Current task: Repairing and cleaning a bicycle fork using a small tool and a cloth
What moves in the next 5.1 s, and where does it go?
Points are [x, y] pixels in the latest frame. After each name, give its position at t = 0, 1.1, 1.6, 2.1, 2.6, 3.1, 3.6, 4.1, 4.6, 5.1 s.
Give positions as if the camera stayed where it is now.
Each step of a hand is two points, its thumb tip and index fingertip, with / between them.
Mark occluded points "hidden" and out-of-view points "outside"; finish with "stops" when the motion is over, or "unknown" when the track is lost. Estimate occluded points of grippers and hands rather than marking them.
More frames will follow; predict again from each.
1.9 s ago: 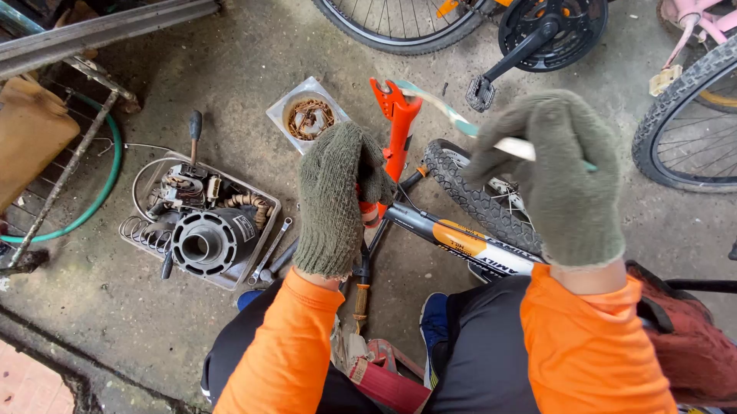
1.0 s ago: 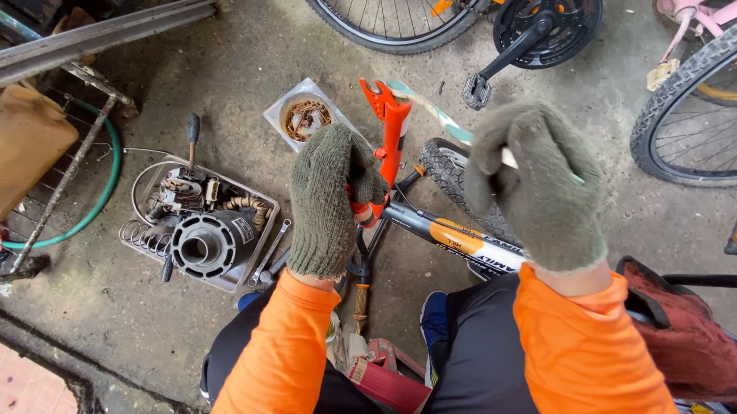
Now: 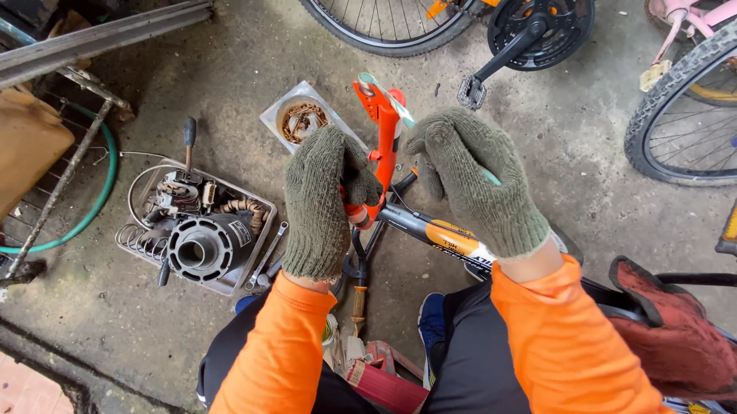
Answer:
green and white toothbrush: [419, 130] [430, 143] [443, 146] [440, 146] [423, 133] [429, 134] [425, 131] [418, 131] [423, 133] [424, 135]
left hand: [356, 179]/[355, 181] [357, 163]/[358, 181] [354, 193]/[357, 191] [358, 177]/[360, 178] [364, 171]/[355, 179] [349, 187]/[359, 185] [349, 205]/[350, 182] [351, 196]/[357, 182] [361, 179]/[355, 189] [351, 150]/[358, 178]
right hand: [430, 120]/[413, 152] [446, 139]/[420, 167] [463, 141]/[434, 170] [455, 146]/[426, 174] [437, 125]/[417, 156] [439, 130]/[414, 161] [438, 131]/[417, 169] [427, 138]/[398, 164] [435, 126]/[413, 163] [442, 128]/[417, 161]

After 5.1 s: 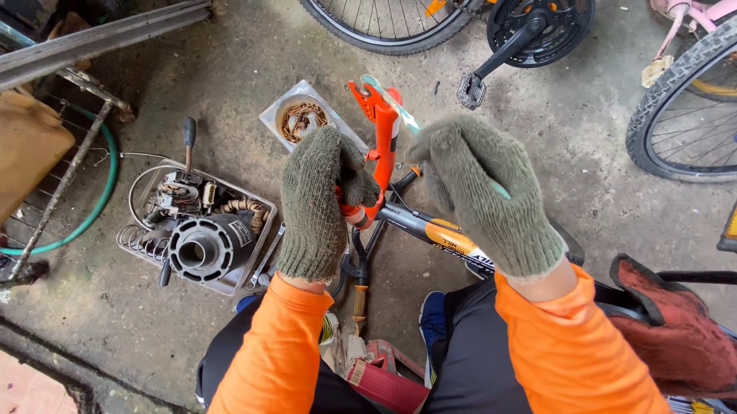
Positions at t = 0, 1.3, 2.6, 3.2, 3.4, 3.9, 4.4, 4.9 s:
green and white toothbrush: [423, 135] [410, 130] [439, 146] [414, 133] [436, 154] [437, 151] [444, 152] [443, 146]
left hand: [350, 150]/[357, 177] [355, 177]/[357, 173] [353, 178]/[357, 181] [352, 181]/[356, 184] [355, 180]/[358, 184] [357, 188]/[358, 189] [356, 180]/[357, 181] [361, 179]/[359, 187]
right hand: [440, 128]/[415, 161] [415, 140]/[386, 165] [441, 147]/[434, 159] [420, 142]/[394, 162] [439, 167]/[414, 186] [442, 164]/[412, 182] [450, 156]/[427, 187] [457, 140]/[429, 174]

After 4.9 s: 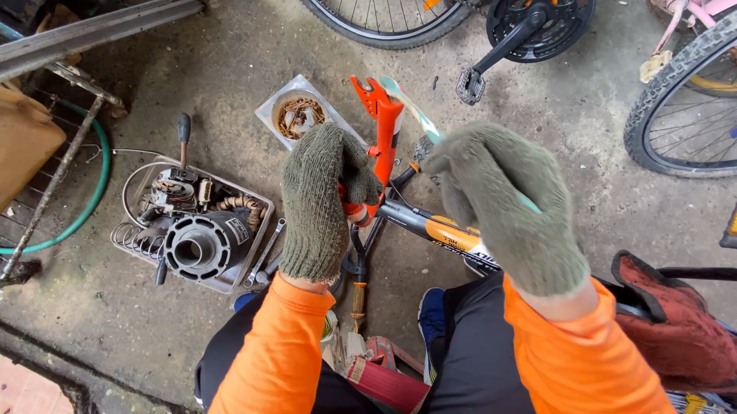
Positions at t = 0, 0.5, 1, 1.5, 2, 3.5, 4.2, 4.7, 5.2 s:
green and white toothbrush: [444, 143] [423, 131] [446, 135] [446, 131] [448, 127] [391, 137] [392, 145] [390, 169] [399, 167]
left hand: [359, 177]/[357, 185] [356, 173]/[360, 172] [337, 136]/[356, 176] [352, 159]/[356, 179] [351, 197]/[356, 176] [348, 152]/[351, 164] [354, 166]/[360, 171] [348, 147]/[359, 166] [371, 154]/[362, 168]
right hand: [459, 137]/[430, 172] [430, 139]/[400, 169] [498, 107]/[472, 145] [496, 91]/[479, 104] [493, 83]/[478, 94] [383, 176]/[366, 171] [391, 193]/[371, 186] [396, 217]/[379, 214] [387, 211]/[370, 197]

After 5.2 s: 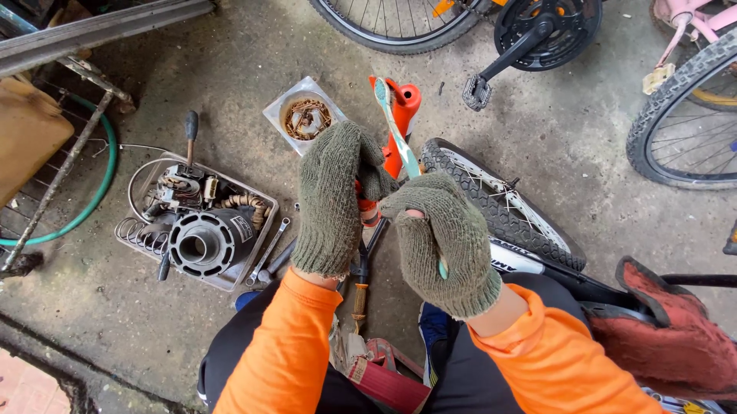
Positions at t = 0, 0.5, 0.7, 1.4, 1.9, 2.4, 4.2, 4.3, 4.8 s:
green and white toothbrush: [412, 168] [401, 157] [401, 154] [394, 144] [399, 148] [391, 154] [403, 157] stops
left hand: [381, 156]/[372, 169] [401, 177]/[372, 175] [366, 153]/[371, 169] [372, 124]/[390, 124] [342, 105]/[353, 101] [380, 136]/[385, 110] [328, 118]/[349, 91] [320, 117]/[352, 98] [325, 115]/[366, 97]
right hand: [400, 211]/[382, 197] [372, 211]/[364, 190] [385, 200]/[368, 178] [413, 216]/[449, 147] [414, 201]/[408, 159] [375, 225]/[389, 188] [403, 219]/[408, 174] [425, 216]/[427, 172] [419, 214]/[413, 183]

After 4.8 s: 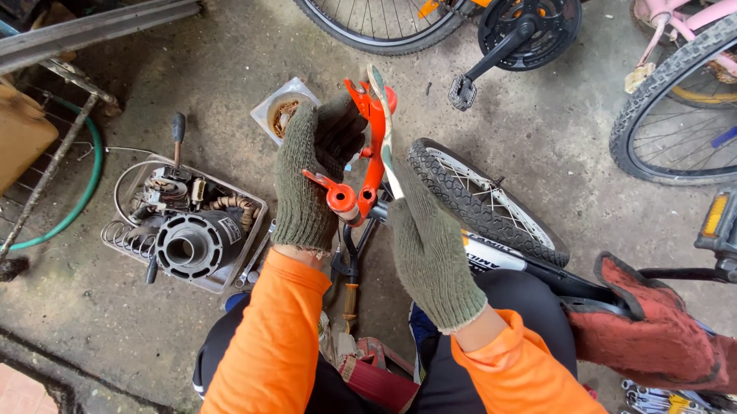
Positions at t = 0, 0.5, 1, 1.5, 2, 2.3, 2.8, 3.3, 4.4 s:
green and white toothbrush: [387, 155] [403, 152] [406, 154] [412, 156] [418, 158] [412, 155] [416, 161] [426, 173] [394, 188]
left hand: [312, 115]/[352, 97] [314, 116]/[343, 105] [296, 104]/[337, 91] [308, 135]/[348, 139] [343, 189]/[348, 166] [337, 175]/[345, 164] [344, 193]/[346, 163] [340, 166]/[347, 156] [306, 144]/[344, 149]
right hand: [405, 211]/[399, 180] [423, 206]/[421, 158] [437, 212]/[428, 165] [453, 208]/[432, 179] [454, 207]/[427, 159] [443, 205]/[418, 154] [446, 216]/[429, 163] [431, 219]/[422, 178] [399, 211]/[395, 185]

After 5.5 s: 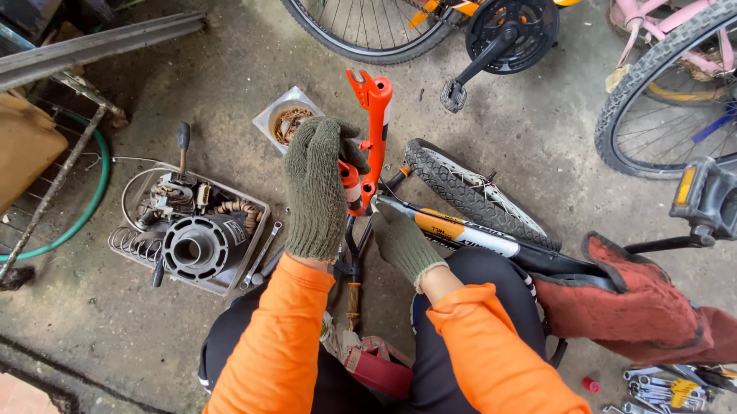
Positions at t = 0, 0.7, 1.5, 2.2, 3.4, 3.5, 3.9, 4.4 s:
green and white toothbrush: [375, 212] [382, 225] [405, 231] [390, 193] hidden hidden hidden hidden
left hand: [325, 124]/[355, 138] [351, 153]/[357, 143] [334, 131]/[362, 149] [357, 148]/[366, 142] [354, 140]/[368, 140] [352, 139]/[367, 140] [347, 137]/[364, 140] [342, 135]/[362, 141]
right hand: [385, 232]/[376, 214] [367, 242]/[378, 239] [409, 257]/[409, 238] [397, 200]/[396, 197] [369, 165]/[381, 180] [370, 182]/[379, 187] stops

